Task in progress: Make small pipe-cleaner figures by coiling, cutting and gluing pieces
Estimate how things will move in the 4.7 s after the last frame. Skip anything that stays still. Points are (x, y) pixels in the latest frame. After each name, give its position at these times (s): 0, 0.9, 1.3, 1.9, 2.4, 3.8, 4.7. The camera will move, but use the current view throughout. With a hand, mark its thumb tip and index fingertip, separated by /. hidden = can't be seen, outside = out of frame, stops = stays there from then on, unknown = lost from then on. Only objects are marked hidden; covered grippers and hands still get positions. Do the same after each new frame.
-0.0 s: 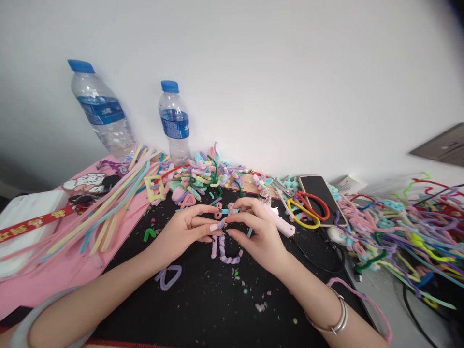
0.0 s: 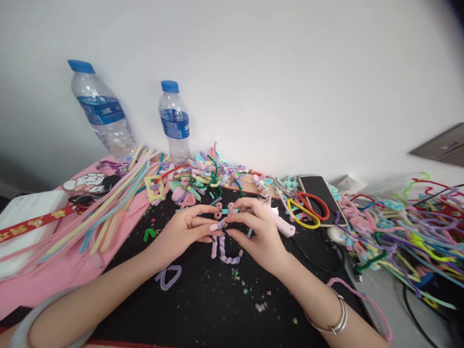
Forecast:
left hand: (219, 222)/(218, 210) (218, 221)/(219, 212) (219, 227)/(219, 214) (208, 216)/(213, 209) (212, 227)/(212, 221) (219, 233)/(217, 226) (219, 227)/(216, 223)
right hand: (231, 227)/(224, 223) (235, 221)/(229, 219) (233, 223)/(228, 220) (240, 214)/(235, 213) (234, 221)/(228, 219) (231, 225)/(225, 222) (229, 227)/(223, 226)

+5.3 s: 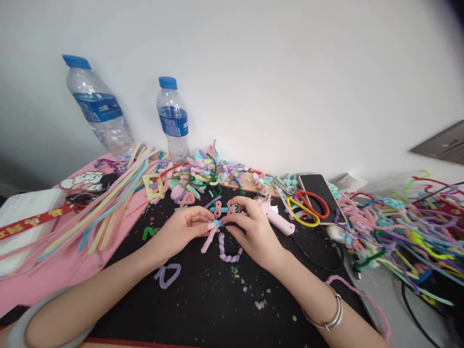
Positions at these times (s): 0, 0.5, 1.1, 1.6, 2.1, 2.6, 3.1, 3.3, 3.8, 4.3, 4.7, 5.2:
short pink pipe-cleaner piece: (208, 242) (208, 243) (209, 241) (209, 241) (209, 241) (207, 245) (207, 244) (207, 245) (214, 246) (213, 250) stops
left hand: (218, 223)/(214, 221) (217, 225)/(215, 222) (217, 224)/(215, 221) (218, 227)/(216, 221) (217, 227)/(217, 220) (214, 222)/(214, 230) (194, 199)/(195, 207) (205, 209)/(209, 203) (217, 226)/(214, 226) (219, 231)/(215, 230) stops
right hand: (231, 224)/(222, 220) (231, 224)/(222, 222) (235, 217)/(230, 216) (229, 228)/(227, 227) (230, 227)/(227, 228) (229, 230)/(225, 232) (229, 229)/(226, 231) (229, 229)/(225, 231) (229, 227)/(225, 228) (227, 232)/(224, 234) (227, 232)/(224, 233) (229, 235)/(223, 230)

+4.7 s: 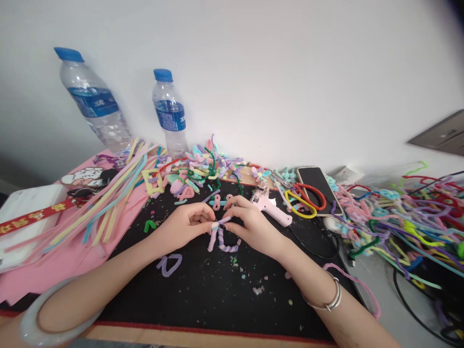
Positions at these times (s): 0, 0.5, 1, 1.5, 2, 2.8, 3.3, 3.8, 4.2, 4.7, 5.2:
purple pipe-cleaner piece with teal band: (218, 223) (218, 223) (211, 214) (211, 218) stops
short pink pipe-cleaner piece: (212, 241) (211, 241) (207, 233) (206, 236) stops
left hand: (218, 224)/(214, 223) (217, 223)/(213, 222) (210, 214)/(208, 216) (209, 216)/(211, 216) (209, 214)/(212, 219) (206, 209)/(210, 212) (210, 207)/(209, 212) (237, 224)/(223, 230) (238, 215)/(226, 228) (215, 192)/(212, 201) (203, 187)/(198, 193)
right hand: (226, 224)/(223, 224) (227, 227)/(222, 221) (239, 215)/(231, 206) (224, 220)/(215, 217) (224, 221)/(215, 219) (228, 216)/(218, 216) (233, 210)/(238, 221) (236, 224)/(248, 235) (257, 211)/(260, 226) (255, 218)/(271, 230) (258, 211)/(262, 220)

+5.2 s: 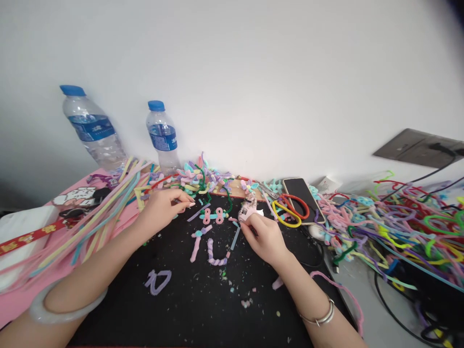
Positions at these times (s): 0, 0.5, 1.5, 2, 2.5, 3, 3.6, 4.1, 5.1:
short straight purple pipe cleaner: (199, 213) (200, 208) (215, 228) (215, 228) (196, 208) (192, 206) hidden hidden (190, 209)
long pale pink pipe cleaner: hidden hidden hidden hidden hidden hidden (238, 202) (227, 210) (265, 264)
left hand: (192, 202)/(188, 208) (195, 209)/(199, 208) (220, 233)/(218, 233) (210, 217)/(211, 215) (191, 199)/(189, 208) (180, 197)/(178, 204) (197, 204)/(195, 215) (195, 198)/(197, 204) (215, 230)/(209, 244)
right hand: (243, 223)/(247, 232) (247, 222)/(250, 232) (227, 239)/(225, 244) (229, 239)/(227, 244) (261, 210)/(261, 209) (276, 208)/(276, 208) (265, 208)/(268, 213) (252, 211)/(257, 216) (231, 239)/(232, 249)

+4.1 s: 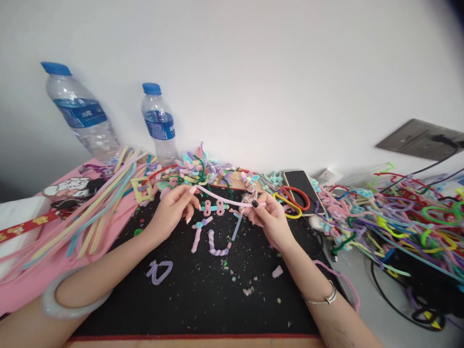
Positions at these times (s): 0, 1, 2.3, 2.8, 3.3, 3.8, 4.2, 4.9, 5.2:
long pale pink pipe cleaner: (228, 201) (268, 254) (244, 241) (255, 252) (258, 253) (254, 266) (264, 261) (266, 268) (266, 271)
left hand: (196, 189)/(197, 195) (216, 221)/(211, 235) (200, 198)/(195, 211) (213, 213)/(206, 224) (213, 215)/(207, 225) (211, 223)/(206, 231) (217, 218)/(208, 233) (220, 221)/(207, 237) (221, 222)/(208, 237)
right hand: (255, 202)/(260, 207) (233, 229)/(234, 240) (224, 219)/(227, 230) (226, 222)/(225, 232) (228, 222)/(228, 231) (225, 228)/(225, 237) (230, 226)/(231, 237) (230, 230)/(230, 241) (228, 232)/(228, 242)

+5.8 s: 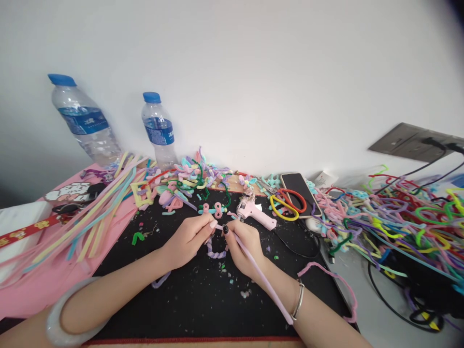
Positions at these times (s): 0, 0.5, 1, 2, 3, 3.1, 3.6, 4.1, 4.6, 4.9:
long pale pink pipe cleaner: (260, 272) (256, 277) (252, 280) (258, 283) (263, 272) (262, 272) (249, 287) (259, 280) (256, 288) (256, 289)
left hand: (215, 222)/(207, 239) (212, 229)/(210, 239) (217, 223)/(208, 238) (220, 228)/(209, 246) (217, 226)/(213, 238) (216, 226)/(212, 239) (213, 231)/(212, 241) (217, 226)/(212, 243) (218, 230)/(209, 245) (219, 232)/(209, 247)
right hand: (228, 230)/(228, 240) (227, 232)/(225, 241) (227, 231)/(223, 236) (225, 237)/(224, 247) (228, 232)/(230, 243) (228, 232)/(230, 243) (227, 234)/(228, 245) (226, 235)/(226, 246) (224, 239)/(226, 250) (225, 241)/(224, 250)

